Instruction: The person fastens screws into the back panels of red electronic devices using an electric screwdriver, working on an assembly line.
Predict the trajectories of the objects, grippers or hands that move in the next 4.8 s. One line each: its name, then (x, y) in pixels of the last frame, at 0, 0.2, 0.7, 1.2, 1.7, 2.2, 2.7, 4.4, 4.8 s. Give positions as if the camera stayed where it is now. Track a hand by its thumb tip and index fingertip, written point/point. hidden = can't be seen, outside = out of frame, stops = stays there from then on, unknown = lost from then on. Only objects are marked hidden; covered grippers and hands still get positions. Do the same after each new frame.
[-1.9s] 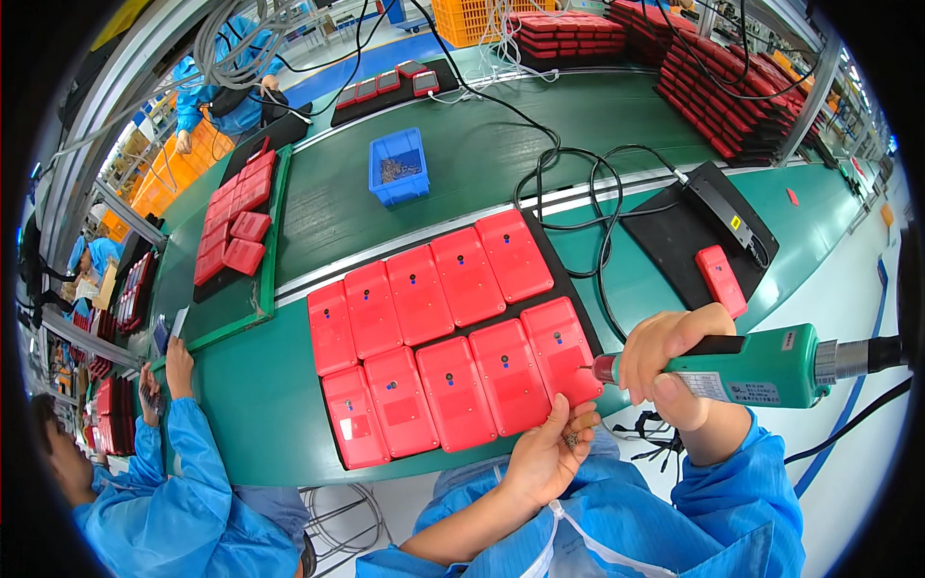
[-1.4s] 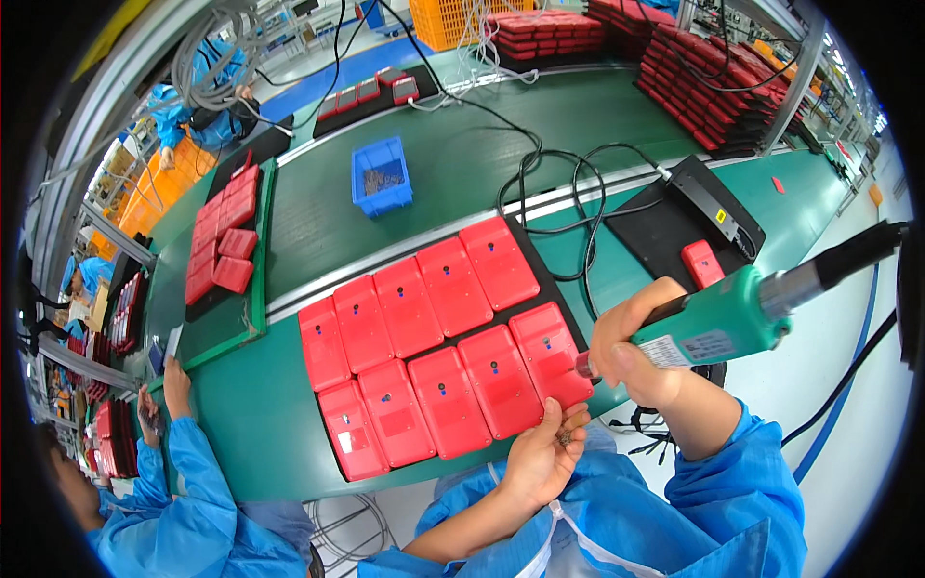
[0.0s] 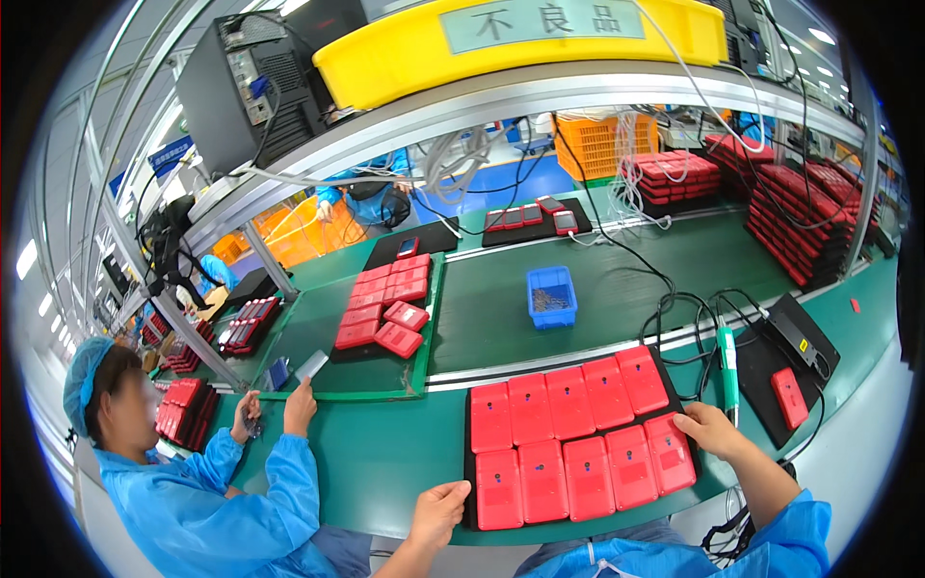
green electric screwdriver: (730, 373) (730, 373) (730, 373) (730, 373) (730, 373) (731, 380) (773, 339) (758, 375) (757, 353)
black tray of ten red devices: (575, 439) (574, 439) (474, 456) (393, 472) (376, 467) stops
handful of small screws: hidden hidden hidden hidden hidden (570, 487) hidden (626, 477) (631, 471)
left hand: (462, 481)/(469, 489) (478, 480)/(480, 495) (397, 485)/(405, 482) (323, 490)/(324, 496) (339, 489)/(344, 477) (564, 474)/(575, 461) (603, 451)/(619, 454) (626, 448)/(640, 459) (626, 445)/(646, 448)
right hand: (679, 420)/(683, 419) (675, 416)/(669, 398) (586, 440)/(584, 400) (457, 467)/(460, 454) (616, 433)/(606, 417) (728, 393)/(739, 377) (790, 355)/(764, 333) (735, 401)/(729, 368) (715, 371)/(719, 341)

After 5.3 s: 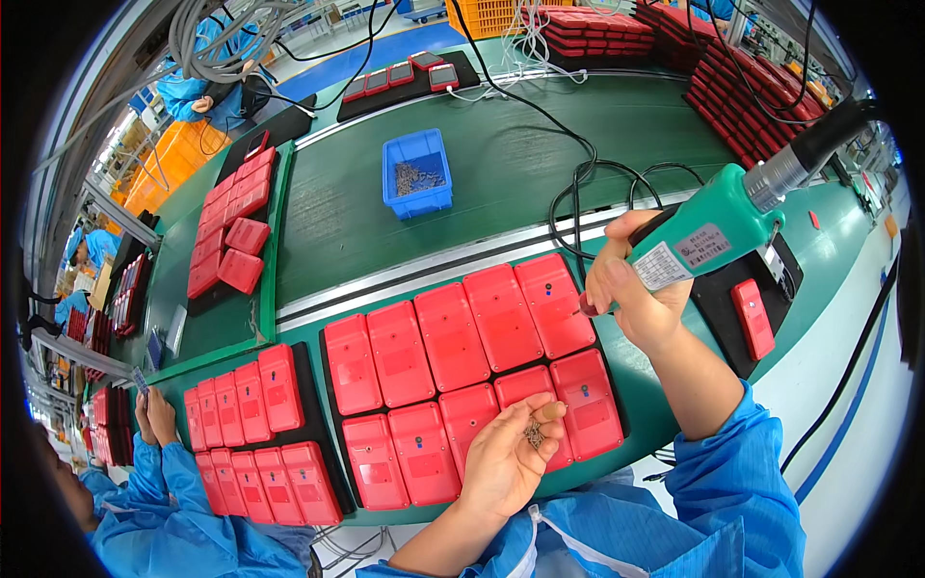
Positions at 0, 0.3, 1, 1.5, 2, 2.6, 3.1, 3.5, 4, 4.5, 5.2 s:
green electric screwdriver: (694, 243) (673, 237) (662, 233) (753, 428) (742, 461) (730, 480) (709, 366) (599, 275) (576, 274) (550, 240) (632, 396)
handful of small screws: (533, 433) (529, 438) (520, 430) (520, 425) (520, 437) (522, 444) (516, 441) (510, 439) (502, 436) (495, 433) (482, 429)
left hand: (518, 409)/(543, 403) (518, 411)/(535, 400) (504, 387)/(529, 393) (499, 385)/(527, 396) (500, 388)/(532, 408) (503, 389)/(533, 422) (499, 402)/(526, 410) (488, 406)/(511, 409) (483, 406)/(509, 410) (480, 402)/(504, 407) (461, 391)/(486, 400)
right hand: (606, 263)/(612, 225) (593, 263)/(599, 232) (581, 255)/(593, 234) (655, 416)/(700, 345) (649, 447)/(694, 378) (649, 475)/(699, 401) (615, 346)/(649, 281) (526, 299)/(533, 257) (519, 301)/(525, 257) (507, 281)/(517, 253) (573, 374)/(607, 284)

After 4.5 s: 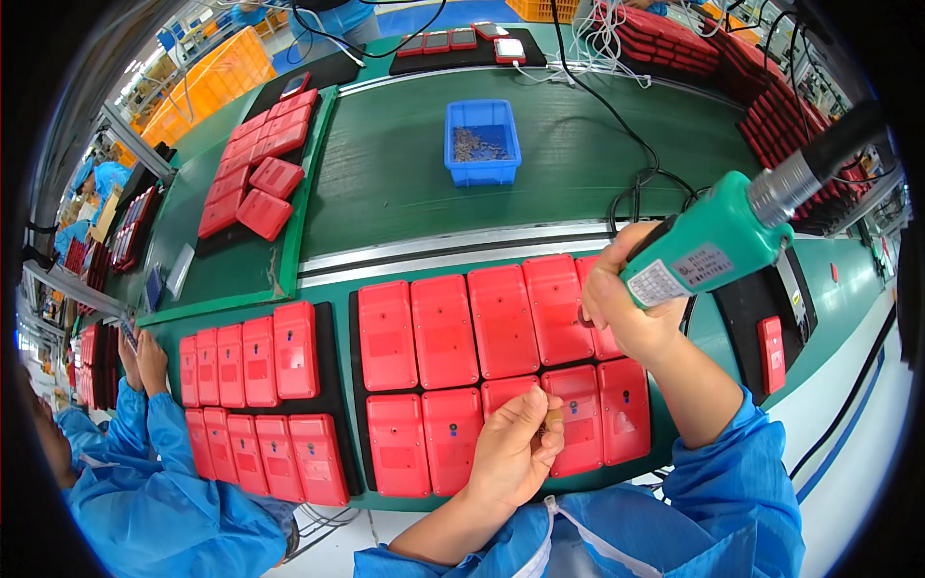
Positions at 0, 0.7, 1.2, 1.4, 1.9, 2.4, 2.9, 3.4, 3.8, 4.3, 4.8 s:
green electric screwdriver: (694, 253) (787, 382) (777, 446) (755, 367) (652, 308) (674, 324) (741, 419) (757, 418) (687, 333) (658, 331) (639, 290)
handful of small screws: (541, 429) (528, 423) (531, 434) (520, 426) (497, 438) (493, 445) (513, 425) (517, 427) (495, 434) (473, 446) (475, 439)
left hand: (529, 394)/(555, 403) (512, 380)/(539, 393) (516, 387)/(542, 408) (503, 390)/(534, 389) (491, 414)/(504, 398) (481, 408)/(502, 400) (500, 388)/(520, 386) (503, 391)/(522, 397) (485, 403)/(504, 380) (453, 412)/(481, 408) (459, 405)/(478, 398)
right hand: (596, 276)/(615, 250) (691, 387)/(740, 308) (658, 460)/(720, 407) (625, 367)/(670, 309) (529, 325)/(541, 277) (545, 340)/(561, 282) (625, 442)/(677, 355) (658, 448)/(714, 345) (570, 346)/(597, 278) (545, 339)/(557, 288) (528, 304)/(543, 290)

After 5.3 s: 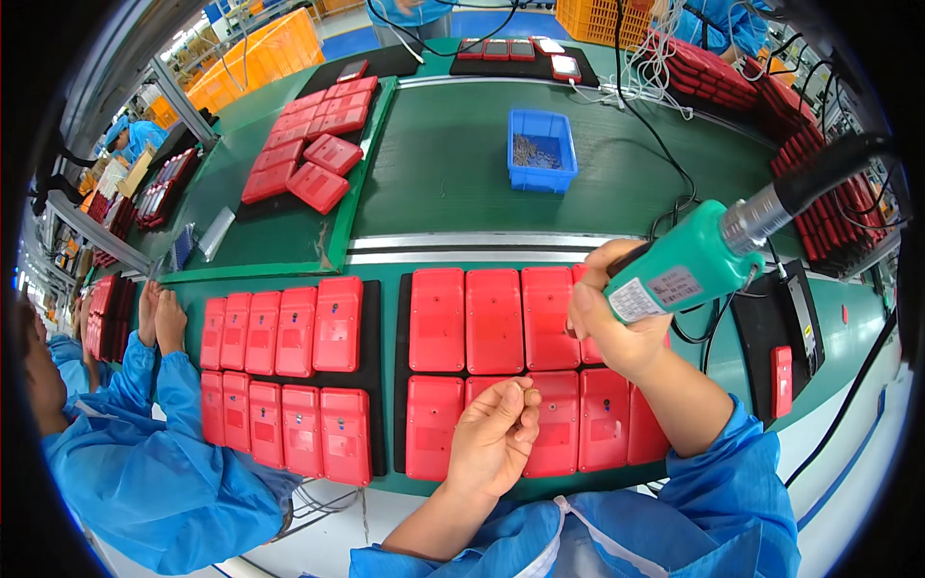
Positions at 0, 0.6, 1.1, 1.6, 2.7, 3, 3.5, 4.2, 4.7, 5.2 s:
green electric screwdriver: (668, 275) (743, 418) (717, 411) (619, 306) (616, 266) (611, 259) (605, 266) (575, 248) (638, 302) (641, 306)
handful of small screws: (517, 425) (516, 425) (511, 425) (485, 442) (470, 435) (465, 437) (468, 443) hidden hidden hidden
left hand: (508, 382)/(526, 383) (506, 381)/(524, 398) (496, 384)/(526, 391) (470, 402)/(496, 399) (453, 392)/(481, 397) (441, 396)/(477, 410) (451, 402)/(483, 410) (479, 398)/(495, 408) (517, 405)/(506, 401) (519, 409)/(510, 403)
right hand: (581, 301)/(601, 272) (653, 440)/(697, 367) (612, 418)/(658, 355) (523, 318)/(534, 276) (527, 290)/(532, 244) (524, 286)/(529, 239) (512, 294)/(519, 250) (501, 285)/(515, 254) (576, 327)/(579, 274) (570, 332)/(573, 282)

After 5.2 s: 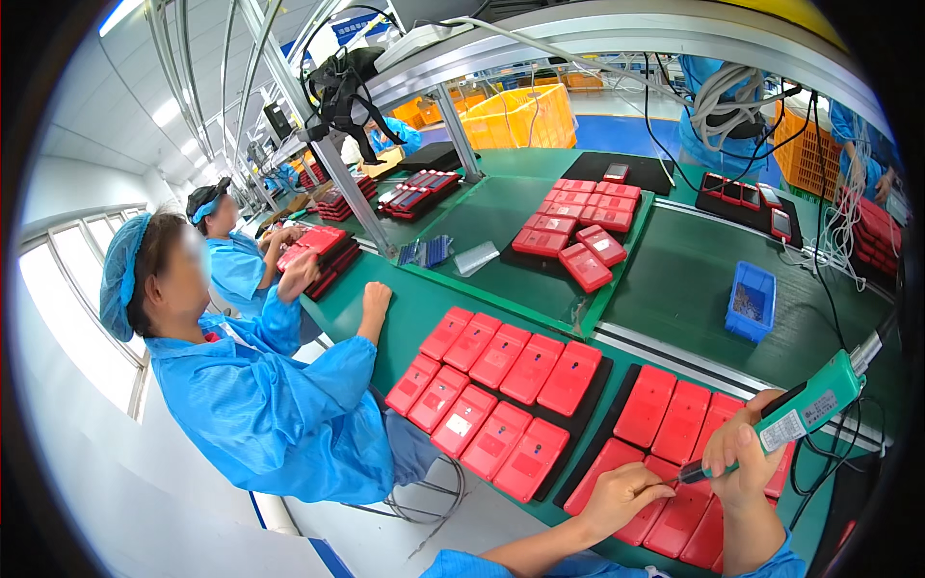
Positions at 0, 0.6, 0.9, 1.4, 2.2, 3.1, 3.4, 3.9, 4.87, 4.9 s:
green electric screwdriver: (783, 422) (787, 426) (780, 385) (730, 379) (728, 368) (719, 348) (747, 391) (765, 487) (714, 507) (711, 507)
handful of small screws: hidden hidden hidden (579, 497) (580, 493) (585, 497) (585, 519) (577, 523) (561, 531) (558, 533)
left hand: (670, 490)/(665, 485) (670, 501)/(666, 498) (609, 462)/(623, 450) (576, 472)/(591, 466) (579, 472)/(595, 460) (583, 473)/(600, 472) (588, 487)/(604, 497) (604, 492)/(619, 504) (571, 507)/(595, 507) (565, 508)/(589, 505)
right hand: (744, 427)/(754, 399) (748, 449)/(756, 414) (737, 401)/(750, 363) (663, 387)/(676, 360) (662, 380)/(674, 354) (659, 368)/(670, 359) (681, 394)/(697, 373) (722, 494)/(750, 453) (652, 515)/(673, 482) (648, 510)/(674, 477)

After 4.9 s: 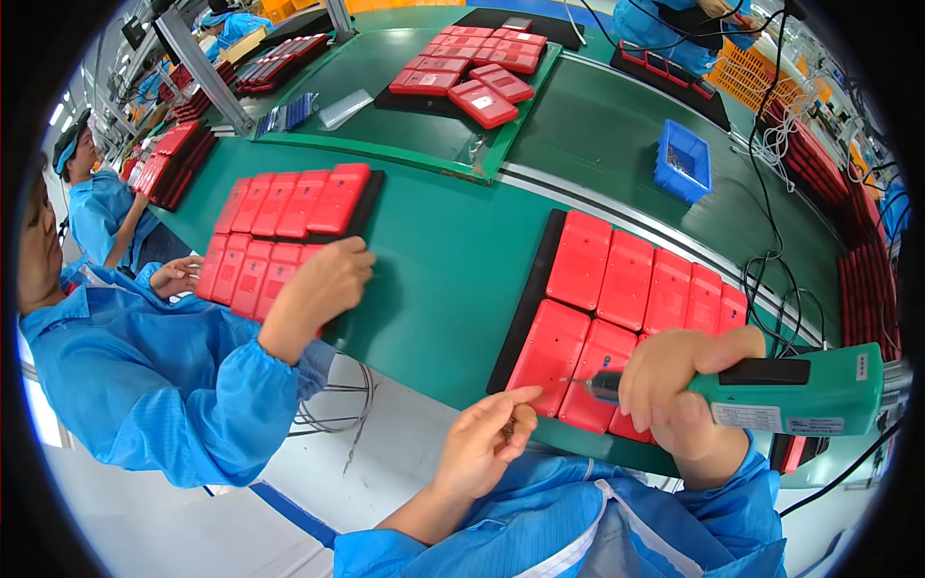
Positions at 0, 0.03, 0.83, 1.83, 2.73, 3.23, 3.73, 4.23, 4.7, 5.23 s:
green electric screwdriver: (766, 393) (761, 393) (687, 407) (679, 419) (746, 386) (774, 448) (760, 398) (750, 370) (756, 374) (771, 414)
left hand: (512, 398)/(541, 392) (505, 400)/(532, 391) (506, 419)/(523, 431) (508, 417)/(525, 428) (568, 447)/(560, 450) (599, 462)/(581, 455) (597, 462)/(586, 445) (598, 463)/(583, 440) (600, 458)/(584, 440) (601, 470)/(586, 450)
right hand: (674, 411)/(697, 359) (667, 405)/(693, 352) (565, 408)/(583, 369) (561, 416)/(575, 383) (648, 395)/(672, 362) (712, 467)/(740, 423) (735, 427)/(740, 389) (739, 401)/(743, 367) (743, 405)/(751, 364) (756, 444)/(765, 406)

